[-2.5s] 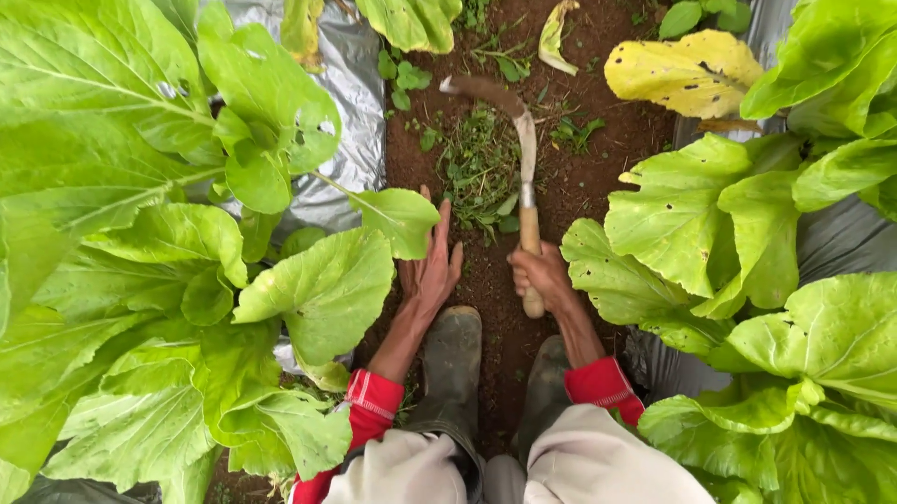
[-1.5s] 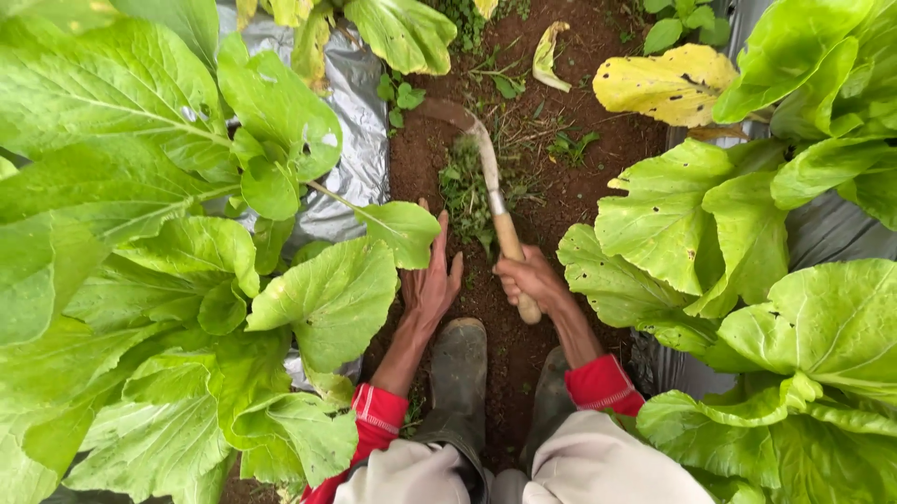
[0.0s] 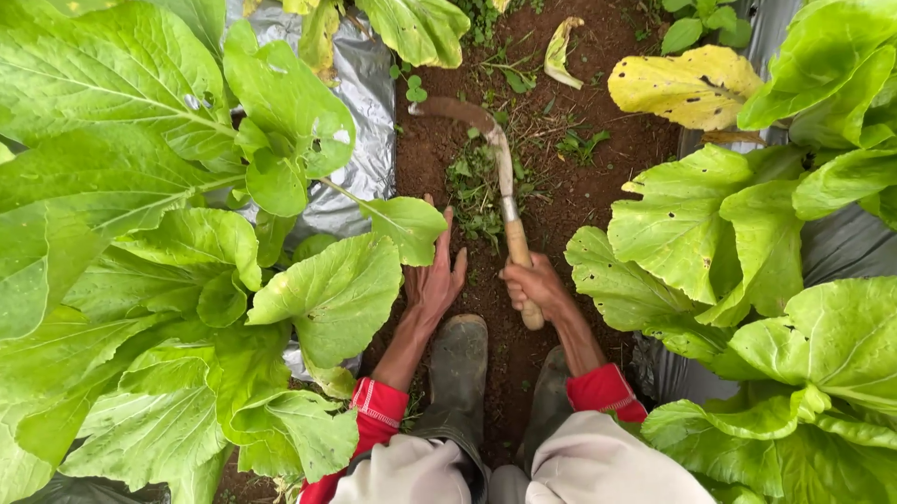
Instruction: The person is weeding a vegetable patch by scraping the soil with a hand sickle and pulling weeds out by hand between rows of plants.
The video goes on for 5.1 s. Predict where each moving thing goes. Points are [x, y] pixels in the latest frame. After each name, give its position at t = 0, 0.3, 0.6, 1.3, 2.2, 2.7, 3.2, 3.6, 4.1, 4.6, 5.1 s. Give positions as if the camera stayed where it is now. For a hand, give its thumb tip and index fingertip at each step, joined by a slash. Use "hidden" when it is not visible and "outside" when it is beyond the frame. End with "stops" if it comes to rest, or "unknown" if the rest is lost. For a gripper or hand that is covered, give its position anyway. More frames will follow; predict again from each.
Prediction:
hand sickle with wooden handle: [509, 203] [513, 206] [525, 220] [552, 171] [555, 195] [601, 170] [566, 196] [589, 219] [550, 241] [556, 237] [552, 211]
pile of cut green weeds: [484, 186] [484, 186] [484, 186] [484, 186] [484, 186] [484, 186] [484, 186] [493, 180] [491, 171] [506, 175] [510, 165]
small wilted pale yellow leaf: [556, 55] [556, 55] [556, 55] [529, 38] [540, 62] [540, 62] [535, 57] [537, 100] [501, 113] [470, 125] [470, 125]
left hand: [462, 248]/[450, 207] [466, 241]/[445, 201] [457, 243]/[444, 201] [509, 222]/[493, 180] [482, 233]/[482, 200] [508, 228]/[501, 159] [496, 253]/[499, 203] [498, 191]/[505, 160] [491, 157]/[500, 136] [501, 194]/[508, 183] [512, 225]/[508, 189]
right hand: [503, 273]/[509, 274] [509, 277]/[514, 276] [526, 290]/[533, 289] [524, 235]/[532, 238] [527, 258]/[539, 256] [547, 218]/[552, 227] [534, 258]/[541, 259] [534, 271]/[538, 273] [520, 297]/[526, 298] [515, 296]/[518, 299] [512, 258]/[522, 268]

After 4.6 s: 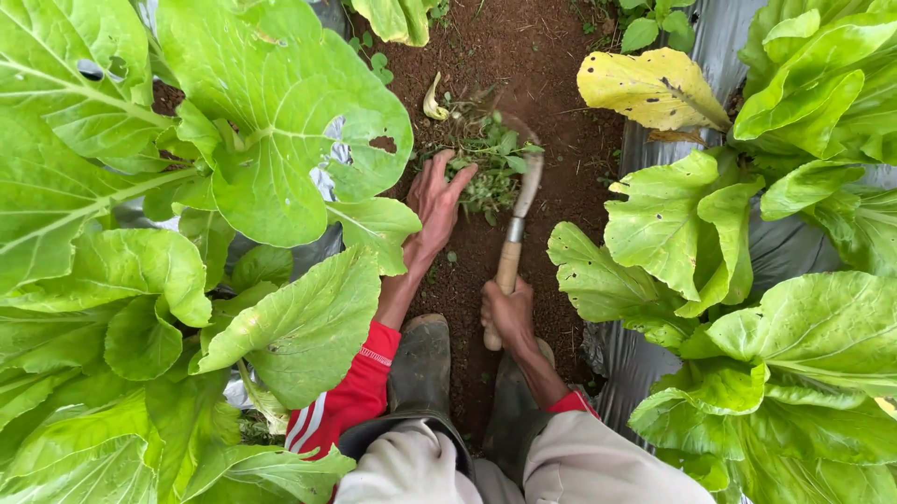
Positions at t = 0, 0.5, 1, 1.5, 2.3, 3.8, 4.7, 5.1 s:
hand sickle with wooden handle: [517, 224] [511, 198] [511, 207] stops
pile of cut green weeds: [485, 162] [479, 152] [468, 176] stops
left hand: [463, 181]/[473, 169] [480, 214]/[480, 176] [425, 248]/[420, 251] [256, 180]/[316, 129] [179, 179]/[221, 105] [153, 155]/[181, 104] [169, 158]/[174, 104] [127, 159]/[152, 106]
right hand: [486, 287]/[488, 291] [481, 248]/[489, 258] [471, 210]/[479, 190] [417, 154]/[429, 123] [357, 235]/[365, 212] [287, 186]/[287, 182] [261, 171]/[252, 168] [319, 125]/[321, 127]

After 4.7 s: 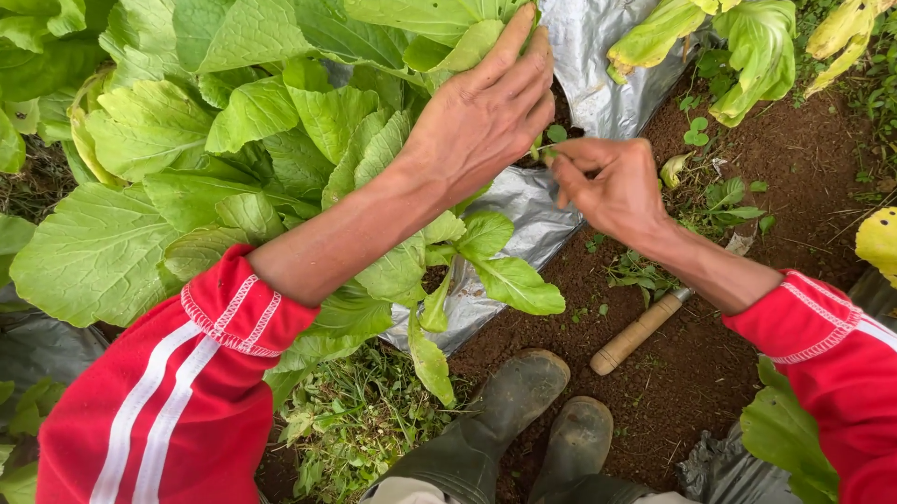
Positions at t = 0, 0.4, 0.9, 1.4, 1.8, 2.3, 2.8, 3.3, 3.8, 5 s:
left hand: [514, 118]/[542, 80] [491, 105]/[532, 75] [515, 135]/[537, 87] [508, 143]/[528, 90] [488, 148]/[517, 111] [496, 130]/[539, 70] [472, 140]/[487, 106] [474, 150]/[495, 110] [501, 139]/[523, 84] [663, 359]/[709, 329]
right hand: [557, 160]/[546, 153] [622, 147]/[621, 148] [568, 122]/[562, 128] [596, 70]/[591, 77] [560, 97]/[551, 100] [553, 118]/[554, 137] [582, 53]/[585, 44] [511, 95]/[501, 120] [548, 107]/[562, 120] [690, 184]/[691, 179]

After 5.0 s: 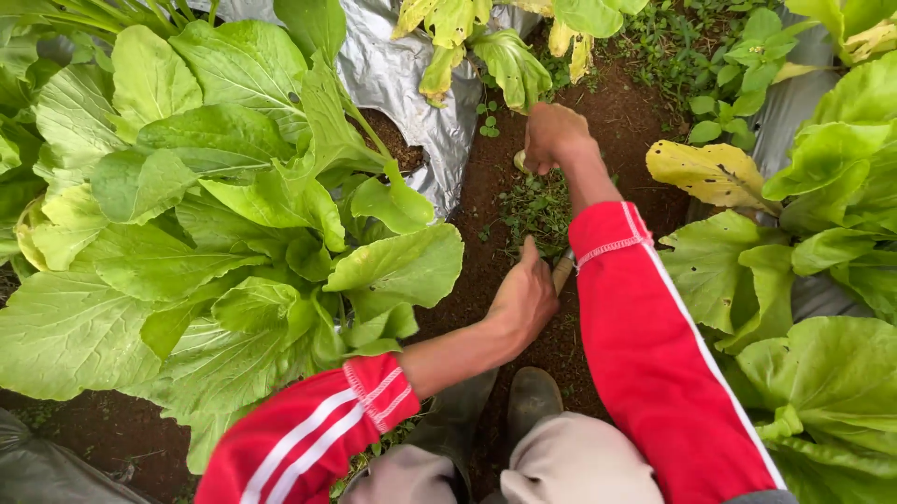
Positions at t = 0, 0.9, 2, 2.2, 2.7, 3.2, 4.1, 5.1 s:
left hand: [532, 297]/[560, 264] [471, 32]/[511, 8] [468, 93]/[492, 20] [460, 91]/[491, 18] [436, 59]/[488, 22] [474, 96]/[494, 21] [468, 89]/[495, 25] [586, 164]/[578, 130]
right hand: [532, 169]/[530, 165] [573, 124]/[558, 122] [506, 80]/[496, 73] [507, 80]/[500, 75] [592, 97]/[595, 110] [511, 73]/[514, 72] [509, 114]/[494, 106] [534, 260]/[526, 269]

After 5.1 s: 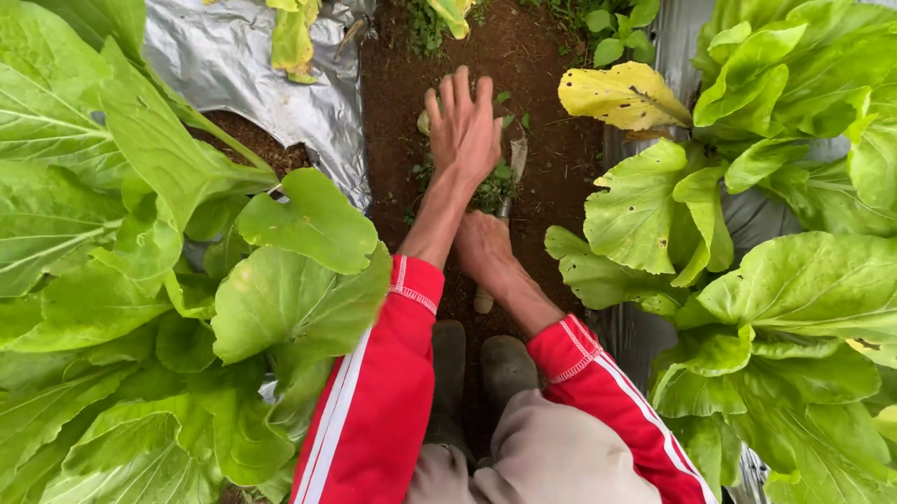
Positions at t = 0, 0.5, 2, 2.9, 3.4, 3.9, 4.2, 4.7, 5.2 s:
hand sickle with wooden handle: [505, 207] [506, 202] [590, 155] [590, 147] [589, 155] [591, 143] [581, 149] [578, 123] [574, 134]
broad-leaved green weed: [619, 28] [619, 28] [619, 28] [619, 28] [619, 28] outside outside outside outside
left hand: [499, 121]/[483, 84] [461, 203]/[467, 149] [466, 209]/[468, 146] [459, 204]/[467, 145] [467, 205]/[468, 137] [456, 206]/[467, 149] stops
right hand: [470, 234]/[465, 246] [489, 243]/[498, 246] [555, 192]/[566, 192] [557, 189]/[573, 191] [555, 203]/[566, 208] [551, 190]/[565, 190] [538, 195]/[552, 195] [541, 166]/[551, 167] [535, 176]/[543, 179]

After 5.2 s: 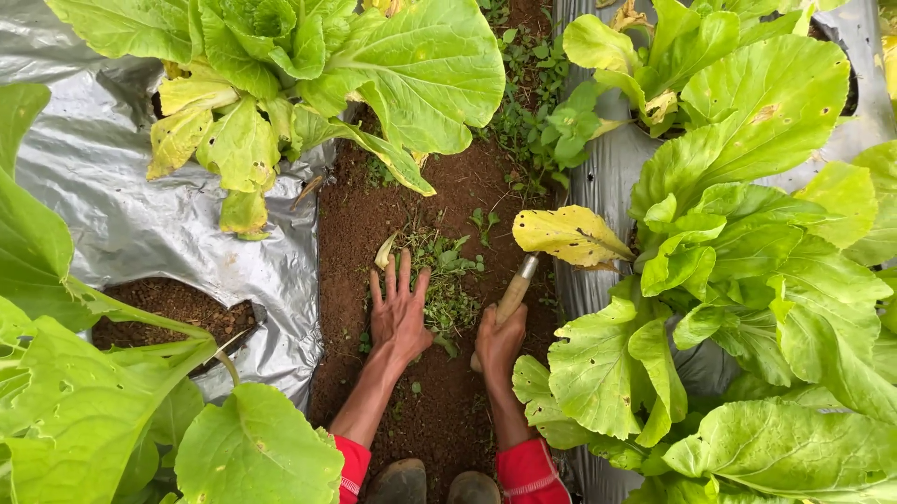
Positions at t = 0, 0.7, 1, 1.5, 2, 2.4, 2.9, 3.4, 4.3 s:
hand sickle with wooden handle: [530, 265] [528, 279] [536, 260] [537, 278] [518, 278] [495, 289] [478, 282] [478, 271] [538, 256]
pile of cut green weeds: [443, 286] [443, 286] [443, 286] [443, 286] [443, 286] [443, 286] [443, 286] [444, 260] [465, 264]
broad-leaved green weed: [568, 129] [496, 232] [492, 237] [492, 237] [492, 237] [486, 231] [478, 229] [478, 220] [492, 210]
left hand: [418, 332]/[425, 273] [420, 332]/[424, 273] [416, 333]/[425, 274] [417, 330]/[425, 272] [418, 329]/[422, 276] [415, 328]/[423, 275] [409, 325]/[424, 275] [410, 321]/[430, 276] [424, 290]/[431, 271]
right hand: [493, 301]/[501, 303] [485, 317]/[494, 319] [503, 302]/[512, 302] [503, 316]/[513, 316] [473, 304]/[475, 313] [457, 324]/[458, 329] [449, 318]/[442, 322] [462, 308]/[452, 315] [495, 289]/[500, 293]

